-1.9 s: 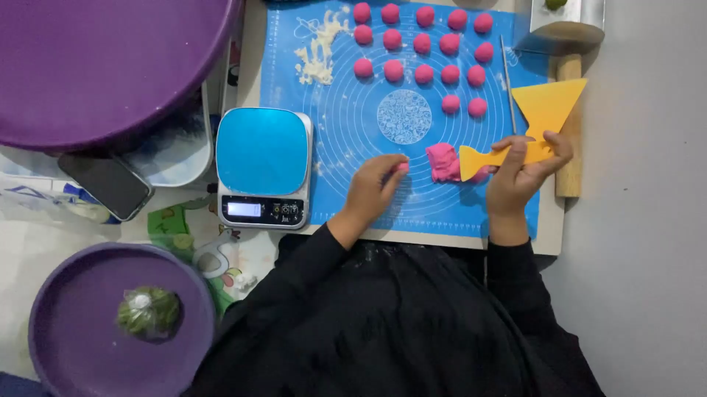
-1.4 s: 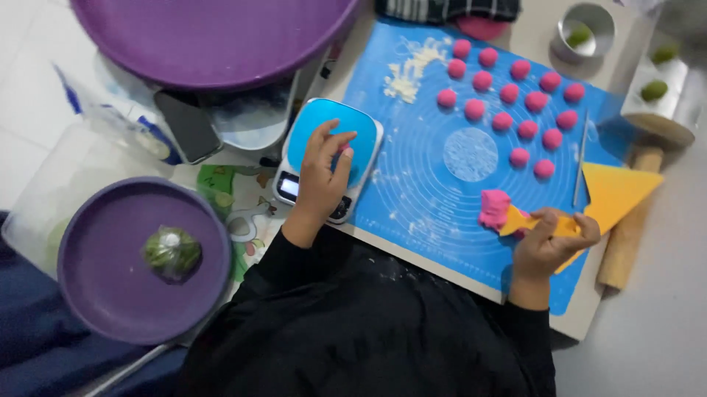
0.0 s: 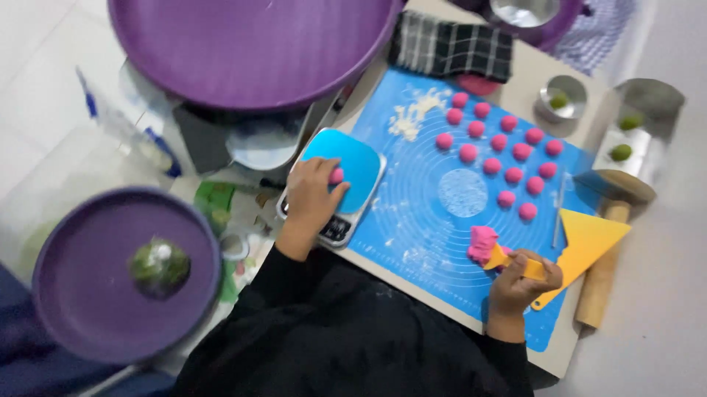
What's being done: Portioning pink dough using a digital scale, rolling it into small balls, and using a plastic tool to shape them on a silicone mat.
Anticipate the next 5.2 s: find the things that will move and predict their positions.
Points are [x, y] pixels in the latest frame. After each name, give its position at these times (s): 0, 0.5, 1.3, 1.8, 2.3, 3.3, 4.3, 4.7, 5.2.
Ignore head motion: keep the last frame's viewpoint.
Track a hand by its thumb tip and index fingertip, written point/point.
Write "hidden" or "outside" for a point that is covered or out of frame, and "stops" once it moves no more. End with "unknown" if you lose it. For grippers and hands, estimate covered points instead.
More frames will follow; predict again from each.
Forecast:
small pink dough piece: [335, 175] [444, 242] [445, 244] [448, 245] [385, 182] [345, 170] [345, 170] [345, 170] [385, 202]
small yellow plastic scraper: [516, 264] [517, 266] [472, 257] [466, 252] [477, 265] [478, 265] [454, 266] [513, 253] [519, 250]
left hand: [347, 189]/[339, 164] [448, 248]/[449, 237] [453, 251]/[451, 241] [448, 258]/[456, 235] [389, 186]/[384, 156] [298, 147]/[306, 135] [430, 267]/[445, 226] [424, 263]/[433, 234] [353, 172]/[361, 160]
right hand: [526, 256]/[546, 259] [521, 258]/[539, 260] [474, 250]/[488, 250] [450, 242]/[464, 240] [472, 255]/[489, 255] [486, 255]/[505, 253] [448, 265]/[464, 258] [523, 251]/[543, 245] [511, 271]/[507, 259]

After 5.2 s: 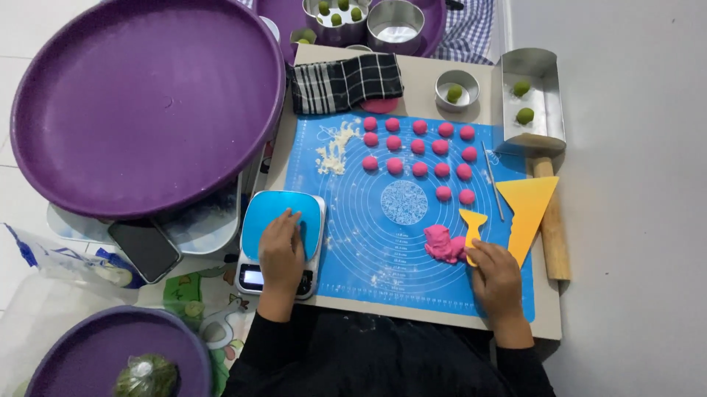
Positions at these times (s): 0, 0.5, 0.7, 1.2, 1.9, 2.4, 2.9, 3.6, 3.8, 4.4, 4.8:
small pink dough piece: [337, 241] [385, 256] [373, 234] [348, 161] [369, 181] [395, 254] [399, 249] [402, 260] [406, 256] [394, 253] [403, 262]
left hand: [297, 226]/[300, 213] [376, 251]/[385, 237] [367, 259]/[346, 223] [369, 265]/[365, 234] [361, 251]/[363, 229] [397, 259]/[393, 262] [389, 244]/[401, 252] [411, 275]/[411, 258] [400, 259]/[407, 254] [390, 247]/[392, 244] [403, 259]/[410, 253]
right hand: [474, 257]/[466, 248] [384, 273]/[383, 258] [376, 241]/[375, 233] [346, 163]/[346, 168] [374, 185]/[383, 164] [392, 258]/[393, 242] [393, 261]/[399, 255] [402, 259]/[404, 245] [402, 257]/[402, 241] [399, 262]/[394, 251] [403, 265]/[408, 262]

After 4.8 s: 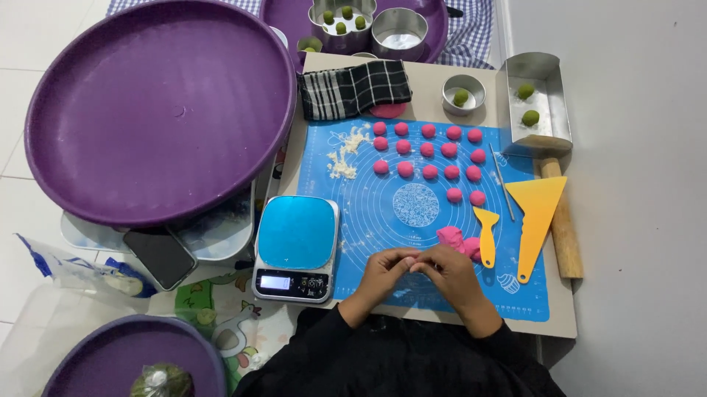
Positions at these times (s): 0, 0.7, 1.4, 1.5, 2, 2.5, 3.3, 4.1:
small pink dough piece: [411, 261] [413, 256] [401, 251] [398, 251] [401, 256] [410, 264] [405, 258] [404, 260]
left hand: [412, 258]/[418, 252] [409, 263]/[413, 236] [403, 255]/[406, 240] [397, 251]/[403, 238] [411, 261]/[415, 245] [416, 265]/[424, 249] [401, 254]/[408, 247] [398, 255]/[405, 240]
right hand: [412, 264]/[416, 261] [410, 268]/[413, 245] [406, 262]/[402, 249] [403, 263]/[400, 254] [412, 259]/[404, 258] [409, 260]/[419, 257] [405, 263]/[406, 258] [402, 265]/[404, 258]

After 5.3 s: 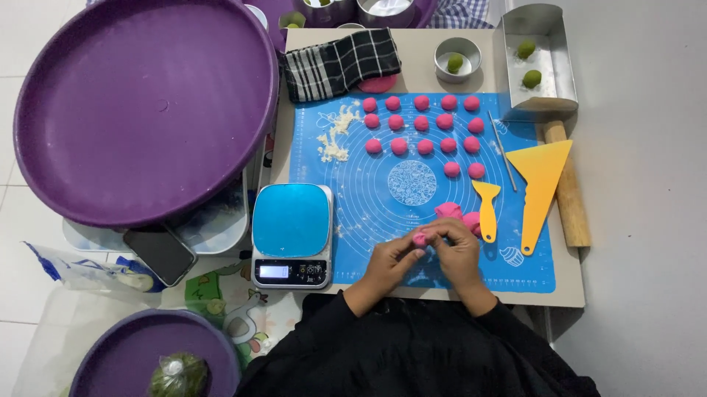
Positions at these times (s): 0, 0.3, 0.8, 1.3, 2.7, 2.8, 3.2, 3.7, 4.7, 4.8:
small pink dough piece: [420, 239] [409, 232] [402, 237] [412, 248] [406, 243] [413, 244] [408, 243] [406, 235] [409, 241] [411, 241]
left hand: [422, 257]/[423, 232] [405, 239]/[412, 216] [400, 235]/[412, 228] [408, 241]/[424, 238] [408, 240]/[423, 233] [412, 243]/[427, 240] [411, 249]/[412, 222] [400, 231]/[411, 225] [413, 252]/[394, 207] [416, 253]/[401, 208]
right hand: [421, 234]/[422, 237] [410, 241]/[414, 232] [401, 247]/[407, 231] [406, 249]/[418, 237] [410, 244]/[413, 243] [416, 241]/[419, 236] [410, 244]/[415, 242] [408, 241]/[408, 234] [410, 244]/[406, 237] [416, 240]/[414, 237]

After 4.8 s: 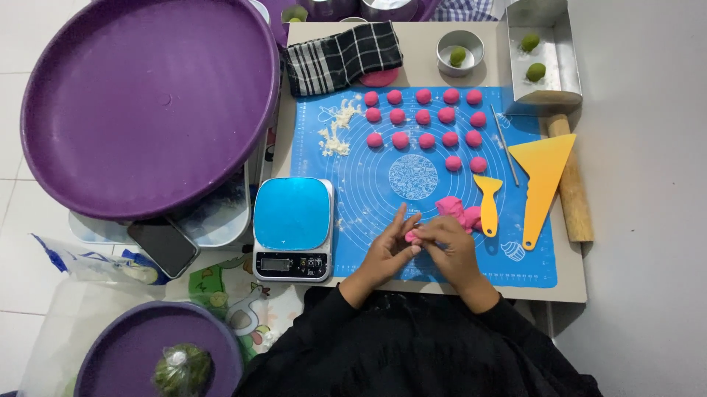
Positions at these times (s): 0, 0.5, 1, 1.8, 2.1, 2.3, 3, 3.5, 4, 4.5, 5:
small pink dough piece: [412, 237] [404, 236] [405, 247] [411, 233] [405, 233] [407, 232] [360, 172] [331, 132] [335, 150] [374, 210] [380, 225]
left hand: [417, 249]/[403, 203] [396, 227]/[400, 223] [402, 232]/[409, 212] [413, 239]/[411, 222] [399, 227]/[412, 225] [407, 243]/[413, 221] [358, 237]/[324, 203] [354, 232]/[328, 200] [358, 229]/[332, 200] [378, 228]/[365, 206] [387, 225]/[387, 227]
right hand: [417, 236]/[415, 233] [395, 246]/[408, 220] [401, 254]/[411, 246] [411, 233]/[413, 229] [407, 239]/[406, 230] [405, 236]/[405, 235] [363, 173]/[365, 174] [336, 145]/[328, 136] [339, 160]/[334, 156] [376, 208]/[369, 209] [386, 228]/[388, 206]

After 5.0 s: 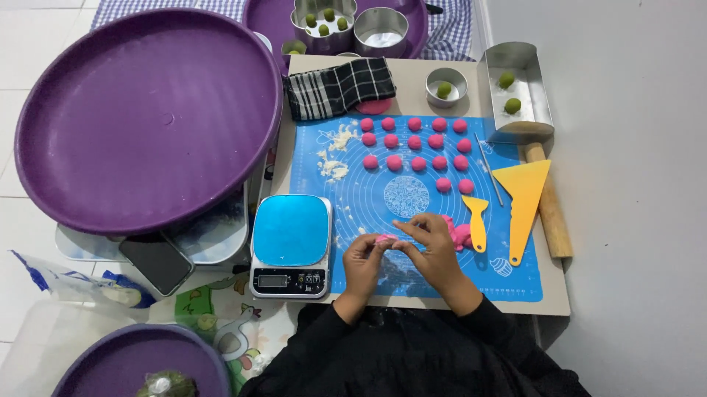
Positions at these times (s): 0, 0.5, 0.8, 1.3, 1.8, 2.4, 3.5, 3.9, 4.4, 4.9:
small pink dough piece: [386, 240] [392, 242] [395, 244] [396, 253] [389, 243] [398, 252] [395, 254] [392, 263] [397, 245] [399, 253]
left hand: [392, 240]/[392, 242] [388, 238]/[377, 226] [395, 242]/[401, 232] [402, 252]/[385, 215] [388, 237]/[392, 231] [391, 243]/[400, 231] [387, 239]/[405, 234] [383, 247]/[401, 223] [393, 245]/[397, 232] [408, 259]/[406, 238]
right hand: [392, 243]/[394, 222] [398, 242]/[395, 241] [395, 250]/[400, 243] [395, 250]/[392, 246] [394, 251]/[387, 229] [396, 251]/[397, 250] [394, 252]/[393, 250] [390, 262]/[386, 257] [400, 247]/[403, 243] [403, 247]/[401, 248]

